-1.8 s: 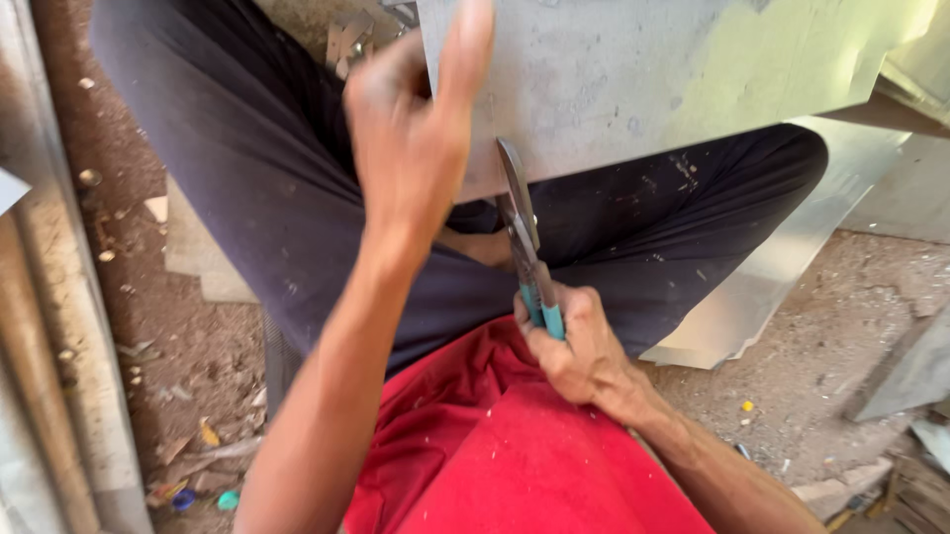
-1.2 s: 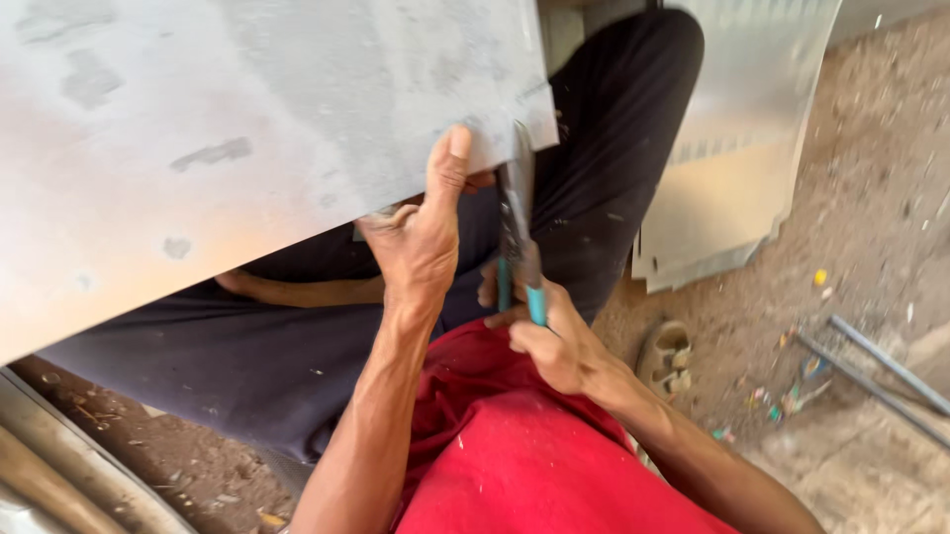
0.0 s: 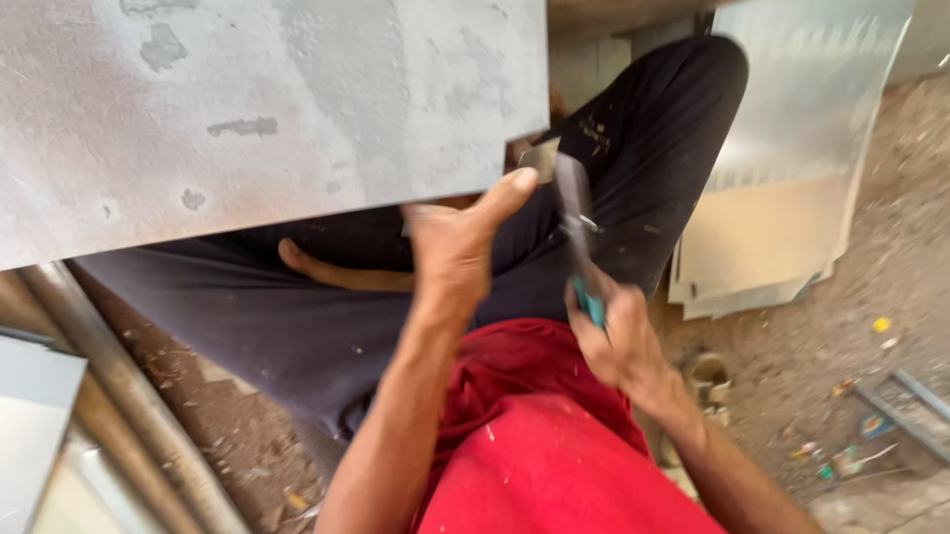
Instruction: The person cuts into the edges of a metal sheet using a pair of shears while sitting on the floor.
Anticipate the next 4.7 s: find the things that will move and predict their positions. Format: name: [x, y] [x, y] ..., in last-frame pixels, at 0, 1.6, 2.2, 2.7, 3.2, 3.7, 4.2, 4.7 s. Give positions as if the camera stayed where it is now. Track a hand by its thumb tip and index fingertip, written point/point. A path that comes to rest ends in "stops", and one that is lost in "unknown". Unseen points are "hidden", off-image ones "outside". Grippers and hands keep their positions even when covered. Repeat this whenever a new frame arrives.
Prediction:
teal-handled metal shears: [579, 237] [674, 235] [468, 269] [424, 236] [424, 229] [568, 229] [558, 202] [550, 193]
metal sheet with dark blotches: [267, 111] [769, 124] stops
shiny metal sheet: hidden hidden [418, 25] [372, 30] [370, 41] [284, 87] [338, 84] [334, 67]
right hand: [579, 305]/[568, 283] [655, 316]/[638, 305] [513, 351]/[478, 329] [462, 328]/[422, 280] [460, 298]/[457, 293] [569, 324]/[538, 288] [554, 290]/[531, 241] [569, 262]/[562, 256]

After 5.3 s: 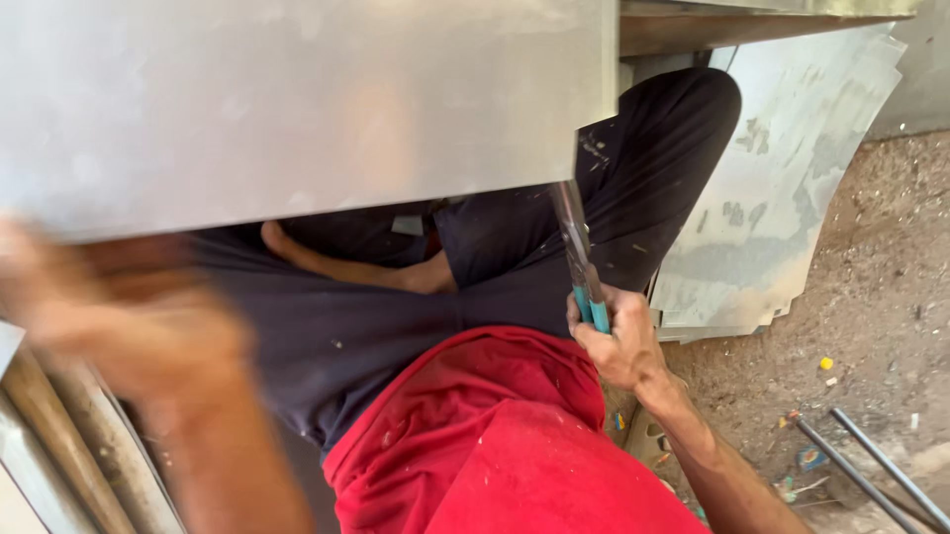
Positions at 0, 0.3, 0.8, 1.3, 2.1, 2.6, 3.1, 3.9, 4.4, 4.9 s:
teal-handled metal shears: [577, 252] [512, 273] [476, 239] [487, 237] [600, 195] [599, 204] [587, 228] [432, 259] [430, 252] [590, 235]
shiny metal sheet: [304, 104] [500, 83] [479, 63] [508, 69] [407, 69] [379, 48] [316, 61] [415, 66] [404, 80] [341, 84]
left hand: [200, 186]/[204, 165] [361, 209]/[358, 192] [372, 195]/[372, 184] [339, 91]/[362, 138] [577, 114]/[573, 104] [551, 97]/[535, 94] [244, 148]/[223, 124] [302, 219]/[312, 208] [264, 177]/[278, 200] [485, 144]/[478, 174]
right hand: [578, 323]/[575, 316] [549, 358]/[529, 333] [503, 331]/[476, 294] [526, 317]/[521, 308] [587, 286]/[567, 239] [617, 271]/[619, 264] [591, 300]/[585, 298] [467, 356]/[425, 303] [458, 329]/[459, 326] [581, 326]/[552, 284]

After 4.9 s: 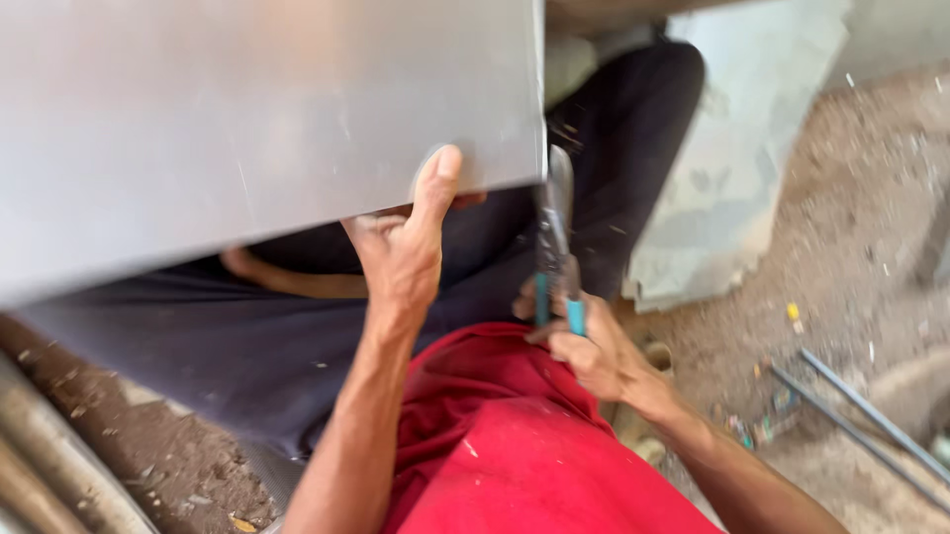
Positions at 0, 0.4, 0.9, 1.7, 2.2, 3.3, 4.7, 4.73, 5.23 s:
teal-handled metal shears: [557, 245] [548, 216] [537, 215] [467, 288] [407, 277] [561, 234] [573, 301] [589, 311] [730, 321]
shiny metal sheet: [267, 119] [302, 120] [284, 108] [420, 89] [420, 73] [312, 106] [330, 52] [387, 54] [822, 223]
left hand: [436, 165]/[433, 196] [506, 140]/[500, 131] [484, 130]/[465, 117] [254, 267]/[252, 248] [273, 257]/[274, 240] [524, 141]/[520, 129] [494, 234]/[459, 204] [533, 249]/[498, 208] [784, 250]/[772, 247]
right hand: [557, 340]/[524, 297] [549, 310]/[523, 263] [563, 285]/[563, 280] [509, 366]/[487, 353] [450, 380]/[410, 324] [553, 329]/[524, 279] [568, 367]/[552, 354] [579, 377]/[562, 359] [696, 347]/[687, 326]

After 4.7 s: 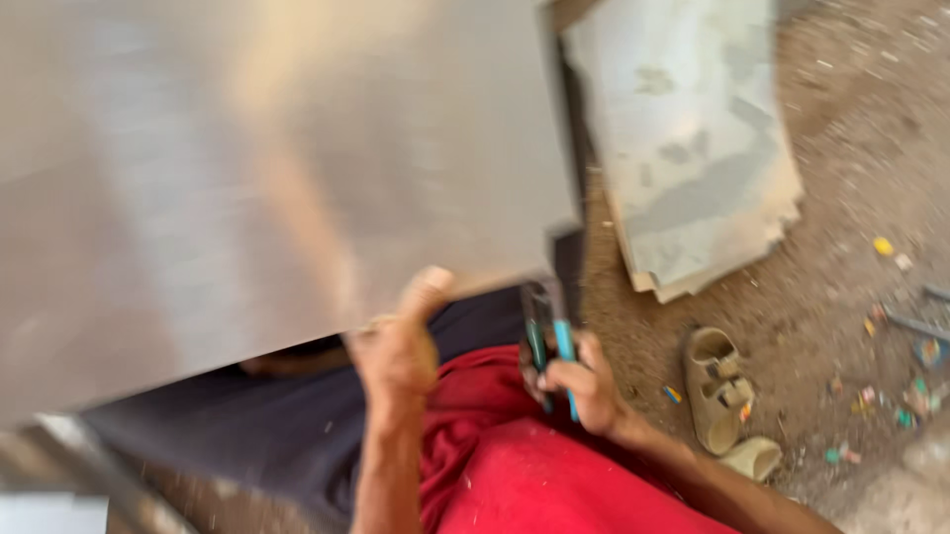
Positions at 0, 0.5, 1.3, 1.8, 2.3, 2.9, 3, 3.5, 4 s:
teal-handled metal shears: [546, 311] [736, 270] [568, 222] [421, 316] [382, 305] [391, 297] [404, 293] [468, 250] [463, 233]
shiny metal sheet: [282, 171] [809, 132] [672, 112] stops
shiny metal sheet: hidden outside [373, 75] [368, 107] [353, 126] [375, 124] [389, 116] [248, 225] [256, 233]
left hand: [438, 279]/[400, 255] [758, 180]/[747, 180] [266, 202]/[182, 172] [245, 320]/[251, 303] [258, 314]/[267, 302] [197, 254]/[242, 285] [185, 237]/[238, 269] [385, 191]/[381, 185] [391, 185]/[391, 177]
right hand: [552, 377]/[536, 364] [704, 308]/[692, 289] [578, 300]/[566, 290] [479, 377]/[440, 358] [425, 374]/[389, 343] [428, 347]/[429, 340] [448, 344]/[451, 338] [490, 331]/[462, 296] [481, 306]/[469, 288]

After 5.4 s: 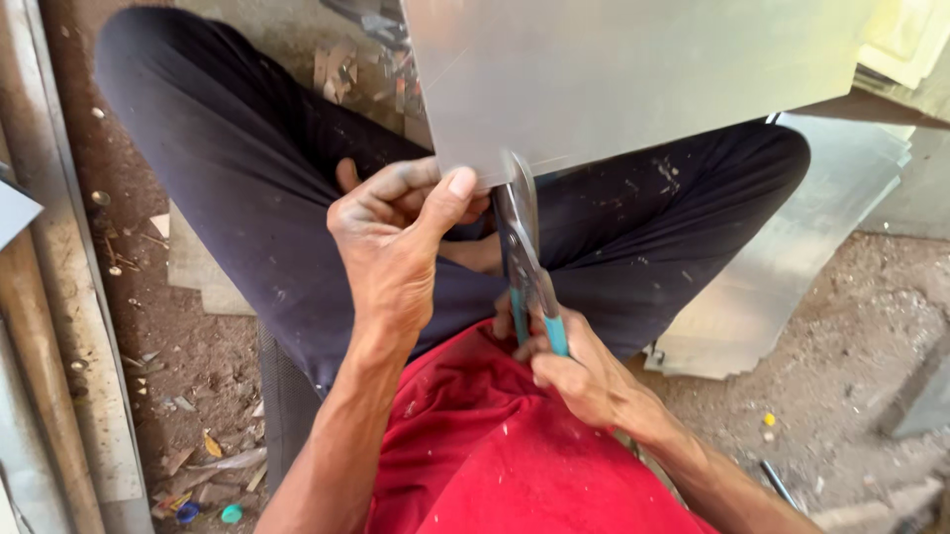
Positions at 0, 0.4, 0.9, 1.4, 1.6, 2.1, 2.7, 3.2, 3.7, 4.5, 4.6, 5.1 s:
teal-handled metal shears: [525, 260] [516, 246] [549, 254] [658, 233] [671, 228] [654, 238] [619, 249] [511, 241] [499, 214] [630, 252] [641, 249] [643, 230]
shiny metal sheet: [631, 74] [608, 67] [656, 83] [573, 24] [586, 25] [588, 15] outside [629, 40] [598, 18] [467, 26] [494, 36] [517, 44]
left hand: [460, 175]/[459, 162] [453, 174]/[453, 162] [476, 54]/[481, 114] [705, 136]/[695, 123] [707, 138]/[695, 126] [700, 132]/[687, 118] [227, 40]/[210, 2] [420, 135]/[418, 117] [419, 135]/[422, 125] [602, 137]/[592, 143] [642, 145]/[634, 136] [653, 153]/[644, 140]
right hand: [542, 369]/[503, 314] [533, 341]/[509, 310] [572, 340]/[554, 324] [620, 314]/[601, 261] [633, 307]/[621, 252] [646, 297]/[647, 287] [604, 325]/[593, 322] [530, 352]/[485, 304] [515, 312]/[491, 279] [607, 342]/[583, 294] [612, 334]/[590, 282] [625, 311]/[609, 282]

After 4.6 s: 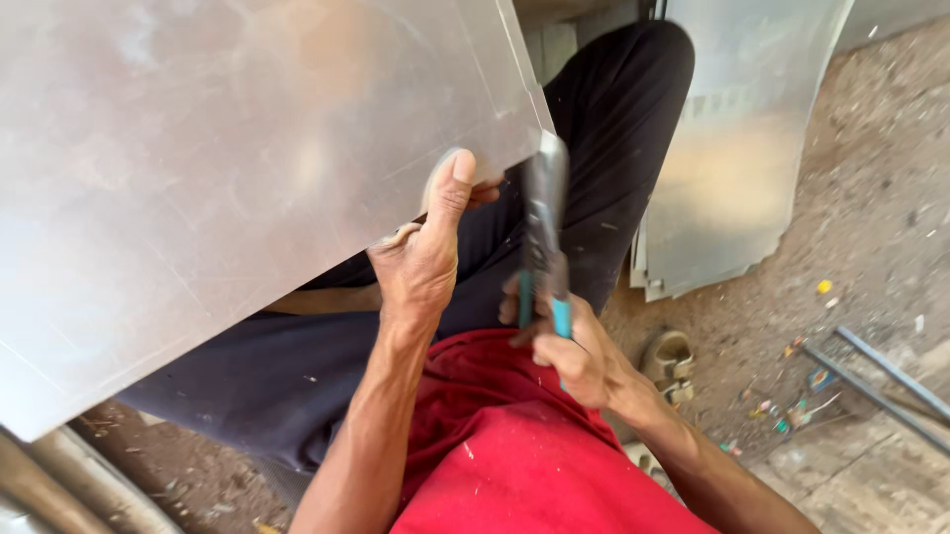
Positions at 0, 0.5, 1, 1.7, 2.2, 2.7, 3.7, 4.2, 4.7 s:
teal-handled metal shears: [543, 240] [534, 224] [532, 233] [547, 238] [453, 302] [387, 292] [557, 244] [535, 218] [536, 238]
shiny metal sheet: [245, 156] [277, 145] [177, 191] [129, 203] [372, 133] [334, 134] [281, 126] [296, 116] [220, 125]
left hand: [458, 168]/[458, 153] [481, 163]/[476, 147] [479, 156]/[443, 135] [447, 257]/[420, 205] [266, 289]/[271, 272] [270, 283]/[264, 269] [476, 150]/[481, 140] [497, 142]/[494, 128] [487, 153]/[465, 138]
right hand: [543, 343]/[511, 293] [542, 317]/[524, 289] [563, 317]/[552, 303] [556, 321]/[550, 306] [509, 385]/[477, 358] [438, 392]/[399, 340] [551, 345]/[519, 289] [536, 317]/[514, 282] [574, 297]/[571, 288]

